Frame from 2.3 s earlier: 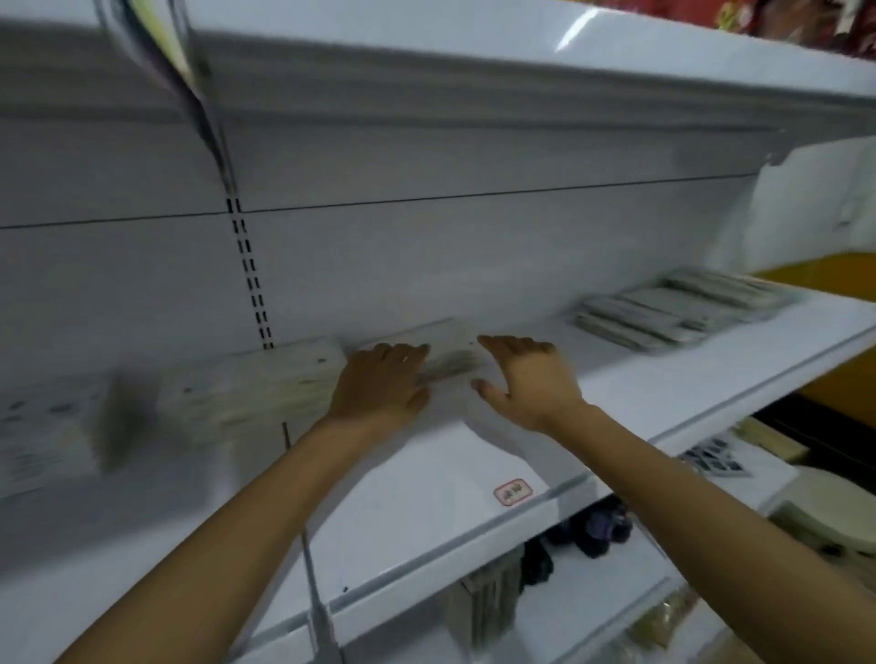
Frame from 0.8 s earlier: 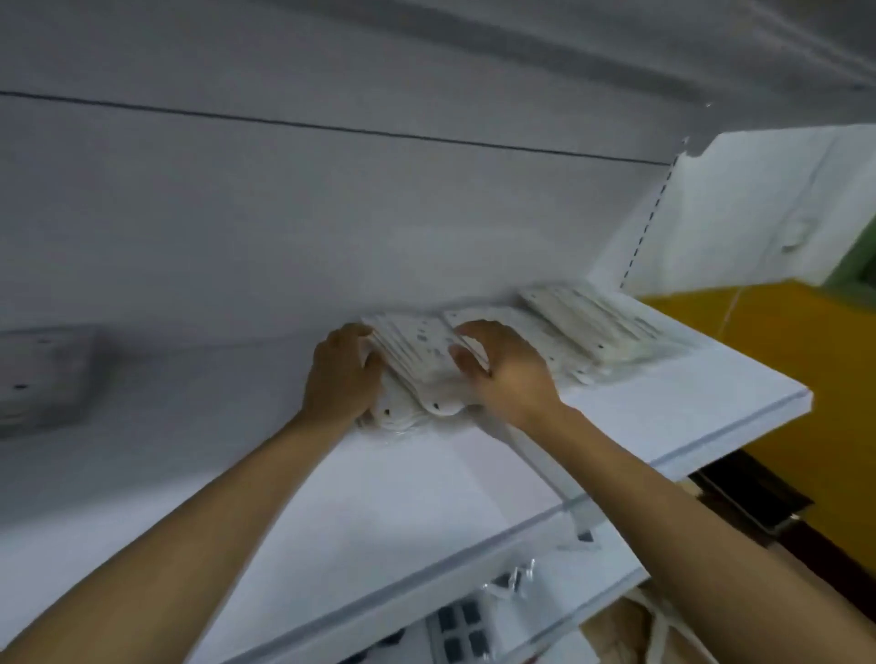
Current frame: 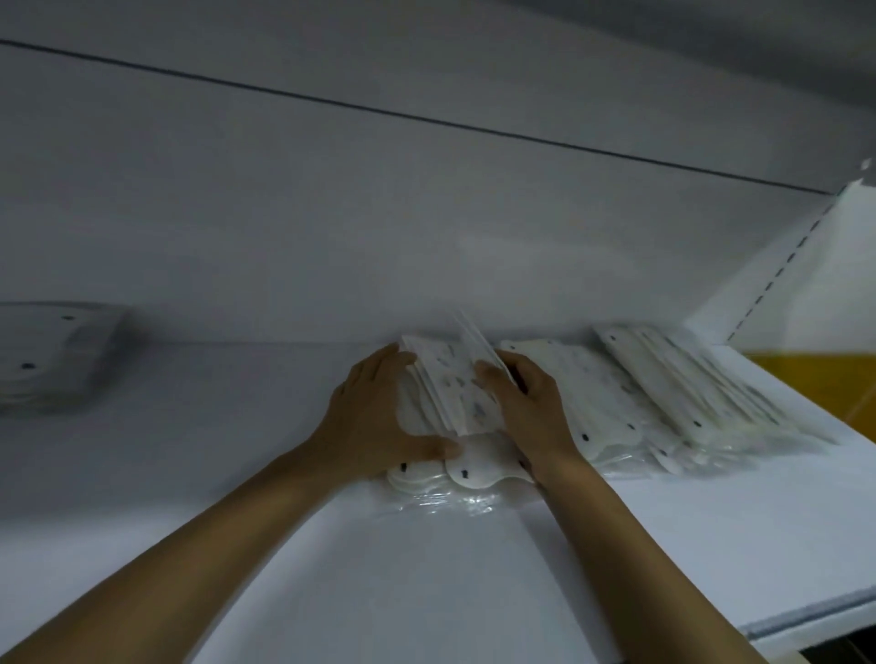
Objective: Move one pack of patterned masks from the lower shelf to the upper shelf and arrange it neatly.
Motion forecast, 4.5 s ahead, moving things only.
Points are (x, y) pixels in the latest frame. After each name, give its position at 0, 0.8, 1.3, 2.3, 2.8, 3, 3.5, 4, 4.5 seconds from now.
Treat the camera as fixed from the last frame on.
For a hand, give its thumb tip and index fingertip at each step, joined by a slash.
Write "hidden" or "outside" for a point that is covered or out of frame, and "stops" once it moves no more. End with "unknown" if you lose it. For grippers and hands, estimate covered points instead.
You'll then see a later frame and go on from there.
bundle of patterned masks: (463, 379) (478, 357) (412, 324) (283, 364) hidden hidden hidden hidden hidden
left hand: (458, 454)/(416, 353) (451, 454)/(437, 360) (409, 333)/(422, 330) (375, 403)/(321, 348) unknown
right hand: (480, 366)/(478, 358) (503, 378)/(491, 361) (394, 442)/(403, 364) (381, 413)/(385, 406) unknown

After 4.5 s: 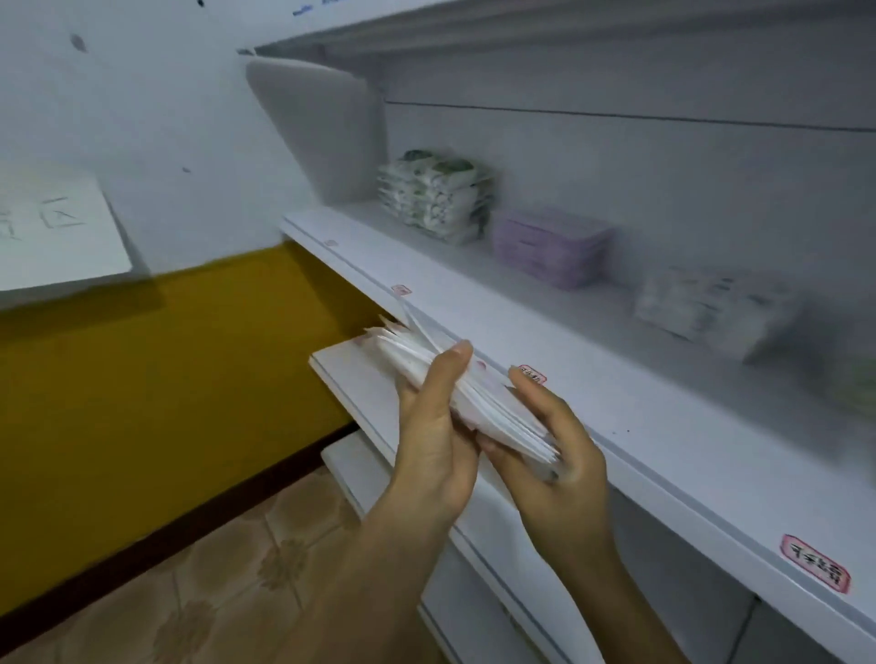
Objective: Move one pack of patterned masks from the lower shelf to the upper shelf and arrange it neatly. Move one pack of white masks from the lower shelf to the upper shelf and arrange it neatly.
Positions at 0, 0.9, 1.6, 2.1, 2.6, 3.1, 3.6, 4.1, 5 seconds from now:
bundle of patterned masks: (472, 397) (630, 317) (685, 285) (718, 266) (667, 246) hidden hidden hidden hidden
left hand: (478, 343)/(445, 331) (597, 315)/(584, 321) unknown
right hand: (480, 427)/(507, 372) (693, 364)/(682, 359) unknown

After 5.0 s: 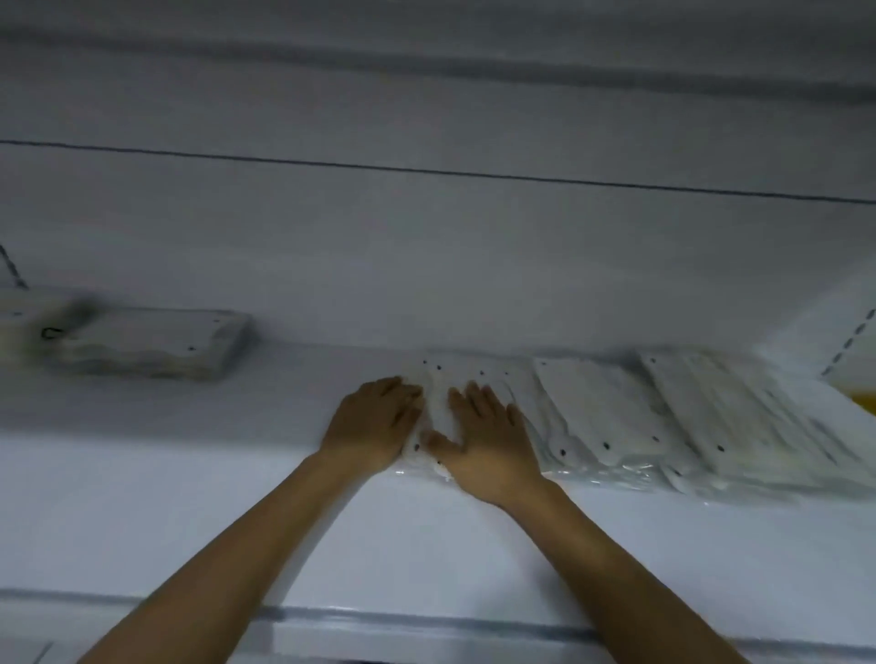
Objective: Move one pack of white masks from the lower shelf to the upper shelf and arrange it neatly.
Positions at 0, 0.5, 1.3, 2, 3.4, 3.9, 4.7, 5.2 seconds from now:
thick bundle of white masks: (438, 404) (464, 419) (478, 398) (453, 387) (441, 348) (401, 349) (435, 434) (396, 395)
left hand: (414, 398)/(418, 389) (408, 406)/(418, 398) (383, 376)/(384, 359) (383, 357)/(381, 340) (462, 368)/(432, 327) (417, 362)/(423, 337) (387, 460)/(370, 400) (428, 403)/(429, 385)
right hand: (425, 426)/(452, 384) (483, 396)/(485, 381) (515, 391)/(508, 404) (474, 422)/(471, 400) (468, 346)/(483, 324) (436, 390)/(460, 367) (472, 462)/(482, 454) (419, 447)/(431, 429)

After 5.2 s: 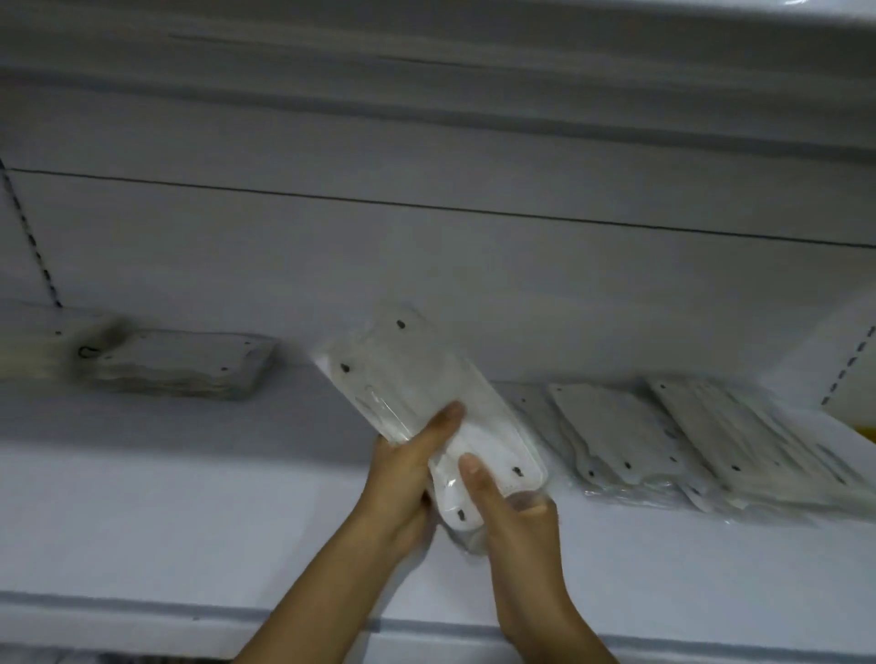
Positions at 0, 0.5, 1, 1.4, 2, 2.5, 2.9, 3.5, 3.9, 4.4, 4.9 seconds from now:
thick bundle of white masks: (431, 411) (381, 557) outside outside outside outside outside (101, 279) (217, 293) (246, 352) (247, 363)
left hand: (467, 416)/(462, 402) (415, 634)/(410, 561) unknown
right hand: (459, 458)/(464, 444) (369, 609)/(347, 561) outside outside unknown

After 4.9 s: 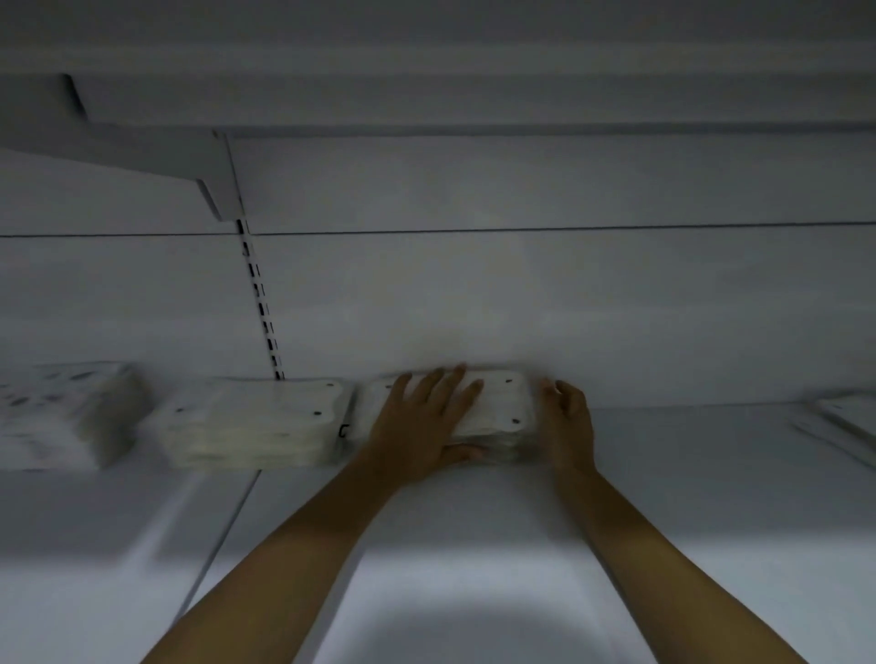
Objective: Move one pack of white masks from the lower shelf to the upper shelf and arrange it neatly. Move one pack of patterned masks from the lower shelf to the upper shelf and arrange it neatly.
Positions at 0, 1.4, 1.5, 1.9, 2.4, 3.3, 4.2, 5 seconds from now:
thick bundle of white masks: (458, 407) (448, 409) (449, 408) (446, 386) stops
left hand: (477, 442)/(467, 380) (455, 442)/(452, 387) (457, 444)/(452, 389) (458, 440)/(443, 371) (580, 589)/(547, 479) outside outside outside/(875, 392)
right hand: (546, 386)/(556, 381) (513, 401)/(534, 387) (515, 403)/(536, 392) (535, 415)/(560, 400) (662, 596)/(704, 530) outside outside outside

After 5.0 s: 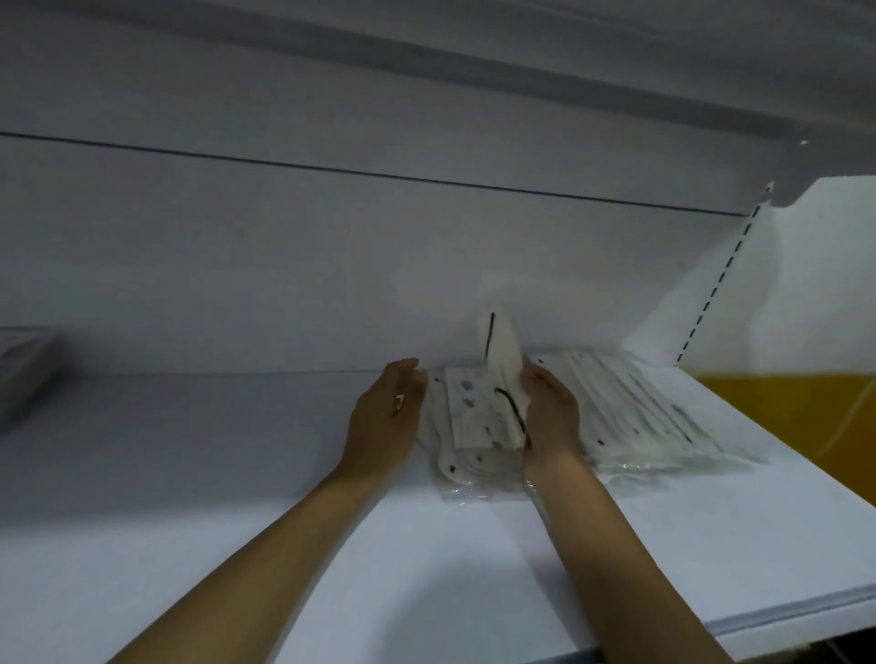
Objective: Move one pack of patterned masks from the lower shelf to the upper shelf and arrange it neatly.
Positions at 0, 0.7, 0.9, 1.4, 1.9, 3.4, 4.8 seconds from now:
thin bundle of white masks: (504, 376) (376, 367) (351, 357) (342, 358) (384, 382) (368, 413) (340, 411)
thin bundle of patterned masks: (472, 407) (472, 407) (478, 393) (492, 383) (509, 397) (519, 410) (445, 358)
left hand: (421, 374)/(420, 357) (376, 361)/(373, 356) (353, 355)/(350, 349) (344, 357)/(340, 348) (386, 375)/(361, 361) (488, 470)/(495, 446) (459, 352)/(463, 355)
right hand: (519, 370)/(507, 358) (495, 359)/(500, 336) (422, 445)/(454, 397) (477, 395)/(474, 367) (518, 405)/(516, 383) (523, 412)/(521, 373) (447, 439)/(458, 337)

